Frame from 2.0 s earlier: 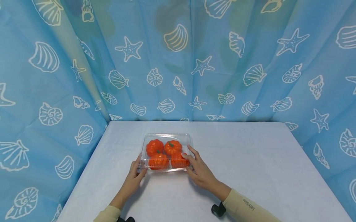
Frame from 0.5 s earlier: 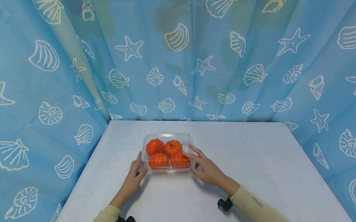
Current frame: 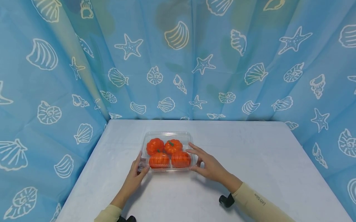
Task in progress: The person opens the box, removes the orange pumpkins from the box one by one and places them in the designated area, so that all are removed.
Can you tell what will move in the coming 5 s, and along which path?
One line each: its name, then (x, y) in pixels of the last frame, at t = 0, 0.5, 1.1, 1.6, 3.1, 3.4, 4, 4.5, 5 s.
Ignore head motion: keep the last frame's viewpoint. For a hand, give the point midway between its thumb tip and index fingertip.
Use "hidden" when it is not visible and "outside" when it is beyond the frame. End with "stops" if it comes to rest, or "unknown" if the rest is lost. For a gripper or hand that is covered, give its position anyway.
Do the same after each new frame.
right hand: (189, 157) (191, 154) (191, 149) (192, 140) (195, 136) (195, 132) (196, 121) (194, 114) (194, 110)

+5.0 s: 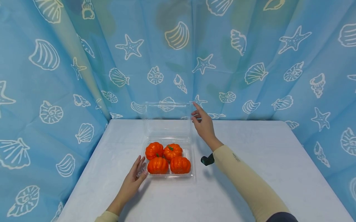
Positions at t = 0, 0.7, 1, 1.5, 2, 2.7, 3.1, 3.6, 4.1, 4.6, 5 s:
right hand: (195, 110) (195, 114) (194, 119) (194, 126) (194, 129) (196, 129) (197, 129) (188, 139) (180, 148) (177, 151) (177, 152)

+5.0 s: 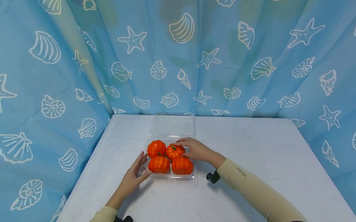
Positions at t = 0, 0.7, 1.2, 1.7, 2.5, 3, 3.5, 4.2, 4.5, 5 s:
small orange pumpkin: (175, 151) (175, 151) (175, 151) (175, 151) (175, 152) (175, 150) (178, 148) (185, 143) (192, 139) (207, 137)
right hand: (180, 149) (179, 150) (179, 150) (179, 149) (179, 150) (180, 148) (182, 146) (189, 141) (198, 137) (212, 135)

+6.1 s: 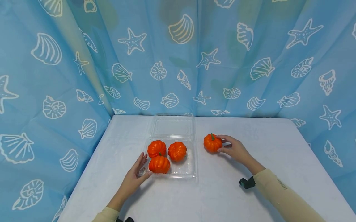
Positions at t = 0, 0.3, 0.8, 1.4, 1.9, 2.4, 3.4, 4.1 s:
right hand: (218, 142) (218, 142) (218, 142) (216, 138) (204, 139) (192, 143) (180, 153) (179, 153)

